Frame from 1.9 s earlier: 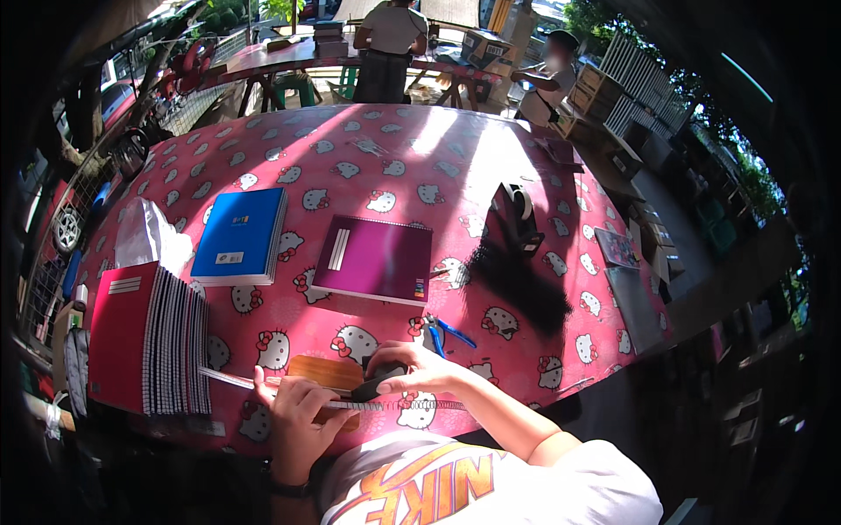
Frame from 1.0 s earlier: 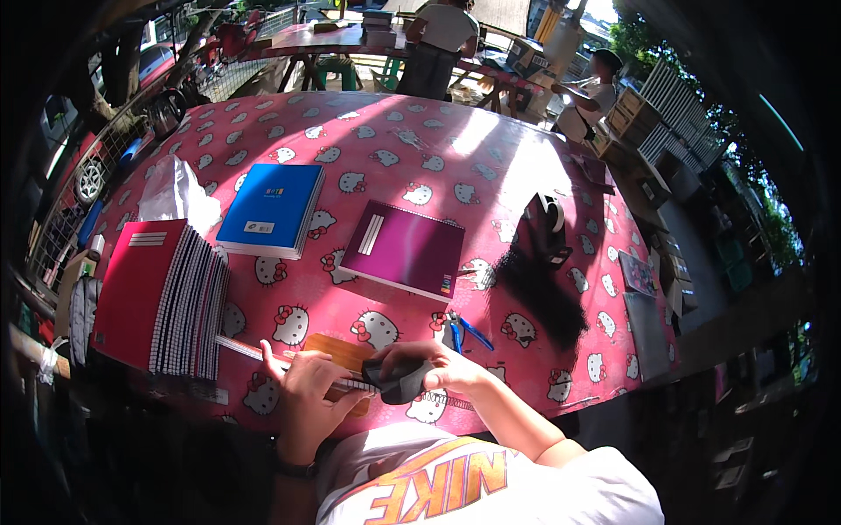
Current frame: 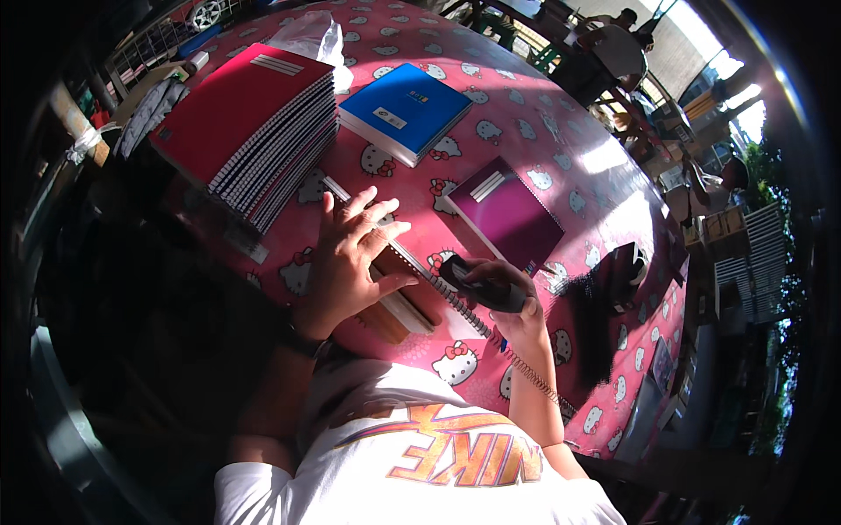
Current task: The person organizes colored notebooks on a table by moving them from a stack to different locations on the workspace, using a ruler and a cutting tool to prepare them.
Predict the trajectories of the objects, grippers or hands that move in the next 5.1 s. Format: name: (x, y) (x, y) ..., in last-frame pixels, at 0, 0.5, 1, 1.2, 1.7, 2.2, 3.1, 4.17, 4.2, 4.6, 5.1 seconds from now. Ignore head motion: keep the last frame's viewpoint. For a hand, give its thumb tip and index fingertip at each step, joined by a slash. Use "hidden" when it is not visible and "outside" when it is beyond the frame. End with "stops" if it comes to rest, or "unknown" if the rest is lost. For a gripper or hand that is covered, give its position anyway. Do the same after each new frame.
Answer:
brown spiral notebook: (405, 266) (402, 265) (405, 266) (405, 267) (405, 272) (408, 272) (412, 273) (434, 231) (434, 232) (427, 229) (424, 229)
black spiral binding coil: (481, 327) (477, 327) (452, 296) (438, 284) (433, 285) (432, 282) (433, 279) (440, 215) (441, 216) (428, 214) (426, 214)
black handheld coil roller tool: (481, 285) (465, 265) (453, 239) (434, 244) (425, 238) (414, 225) (392, 210) (445, 203) stops
wooden slotted notebook stand: (398, 306) (398, 306) (398, 306) (398, 306) (398, 306) (398, 306) (398, 306) (403, 272) (404, 273) (403, 265) (403, 265)
blue-handled cutting pliers: (503, 343) (503, 343) hidden hidden hidden hidden hidden (516, 321) (513, 320) (393, 300) (387, 297)
left hand: (415, 276)/(405, 236) (412, 273)/(406, 219) (378, 233)/(312, 154) (353, 217)/(340, 167) (339, 225)/(348, 182) (352, 215)/(343, 175) (356, 223)/(353, 182) (364, 262)/(354, 260) (364, 261)/(354, 259) (363, 271)/(353, 252) (357, 273)/(352, 255)
right hand: (520, 308)/(472, 274) (492, 271)/(454, 248) (478, 247)/(447, 228) (434, 252)/(427, 238) (410, 248)/(423, 226) (410, 229)/(412, 212) (406, 205)/(396, 193) (513, 328)/(516, 317) (513, 325)/(510, 314) (404, 339)/(410, 285) (404, 334)/(406, 280)

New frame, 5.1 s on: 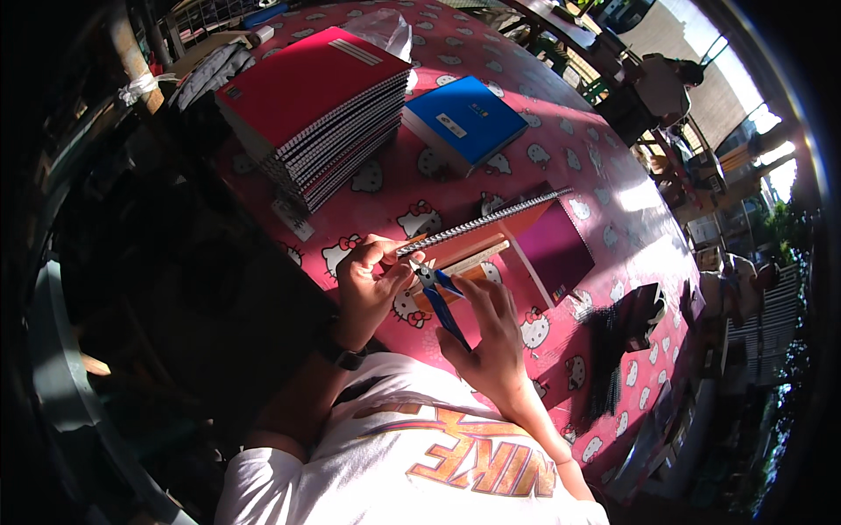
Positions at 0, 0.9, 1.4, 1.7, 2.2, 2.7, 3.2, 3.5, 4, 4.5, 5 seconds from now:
brown spiral notebook: (480, 235) (473, 229) (301, 25) (297, 87) (307, 77) stops
wooden slotted notebook stand: (460, 265) (460, 265) (460, 265) (460, 265) (460, 265) (457, 262) (442, 313) stops
blue-handled cutting pliers: (439, 291) (514, 307) (525, 337) (519, 345) stops
purple notebook: (553, 253) (553, 253) (553, 253) (553, 253) (553, 253) (553, 253) (558, 240) (560, 244) (567, 226) (556, 223) (494, 208)
left hand: (410, 264)/(410, 246) (416, 272)/(411, 262) (186, 57)/(196, 55) (227, 80)/(215, 90) (324, 122)/(320, 92) (445, 282)/(450, 230) (510, 231)/(514, 203) (515, 213)/(500, 189) (513, 184)/(511, 179) (452, 185)/(462, 188) (434, 196)/(450, 195)
right hand: (448, 330)/(462, 277) (505, 326)/(522, 298) (515, 338)/(539, 318) (531, 293)/(548, 276) (543, 270)/(558, 266) (555, 275)/(570, 288) (557, 279)/(574, 289) (566, 283)/(565, 292) (573, 271)/(575, 266) (575, 269)/(575, 255) (570, 255)/(559, 232)

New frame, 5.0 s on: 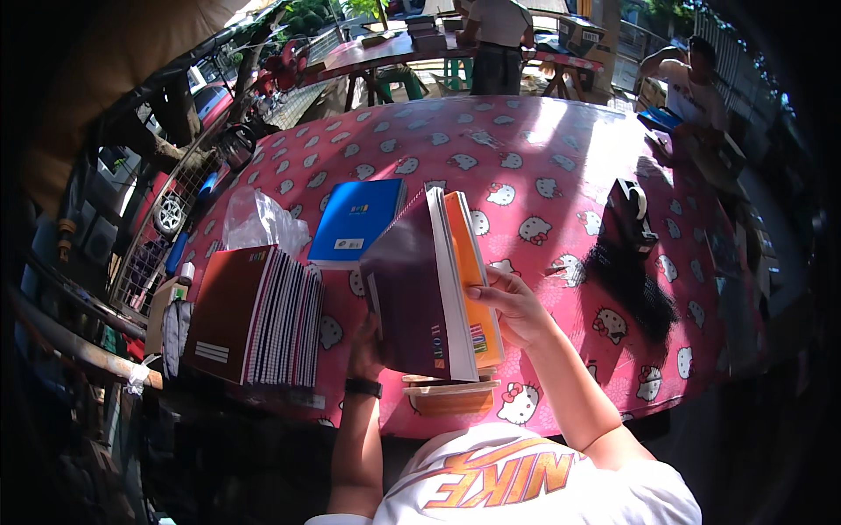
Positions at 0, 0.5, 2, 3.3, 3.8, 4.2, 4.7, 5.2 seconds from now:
purple notebook: (413, 289) (426, 276) (355, 229) (355, 229) hidden hidden hidden hidden
orange notebook: (473, 278) (513, 250) (467, 325) hidden hidden hidden hidden hidden
left hand: (371, 314)/(385, 300) (381, 308)/(378, 289) (389, 372)/(385, 355) outside outside outside outside unknown
right hand: (477, 286)/(460, 271) (517, 270)/(518, 248) (538, 349)/(538, 340) (299, 517)/(292, 510) unknown

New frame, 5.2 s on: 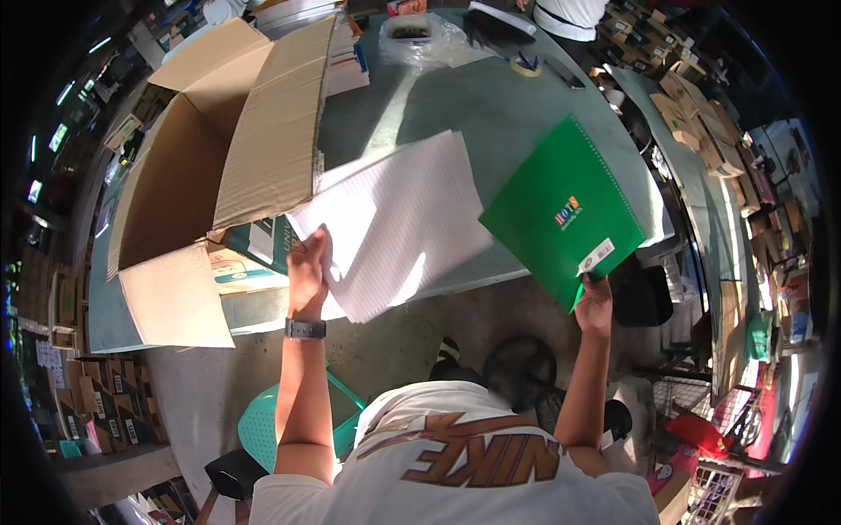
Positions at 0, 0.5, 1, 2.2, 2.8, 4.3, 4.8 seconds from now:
green notebook back cover sheet: (565, 213) (414, 261) (466, 222) (454, 224) (452, 197) hidden hidden
green notebook with lined pages: (392, 223) (365, 236) (396, 244) (445, 228) (451, 193) outside outside
left hand: (320, 231)/(328, 235) (335, 246)/(344, 247) (372, 274)/(385, 267) (405, 227)/(371, 199) (400, 219)/(394, 212) outside outside
right hand: (585, 278)/(588, 254) (470, 250)/(475, 233) (461, 276)/(459, 272) (511, 247)/(513, 238) (503, 211)/(506, 195) outside unknown

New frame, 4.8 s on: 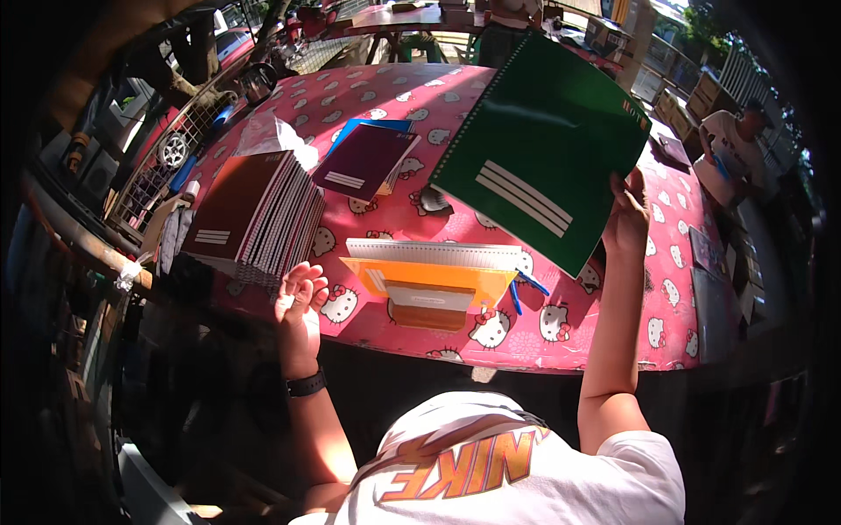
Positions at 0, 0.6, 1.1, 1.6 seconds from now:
green notebook with lined pages: (541, 148) (516, 203) (515, 195) (515, 195)
left hand: (306, 283)/(302, 263) (358, 244)/(352, 236) (357, 241)/(360, 241) (347, 249)/(356, 247)
right hand: (618, 181)/(621, 159) (552, 206)/(568, 202) (488, 297)/(495, 276) (571, 262)/(569, 257)

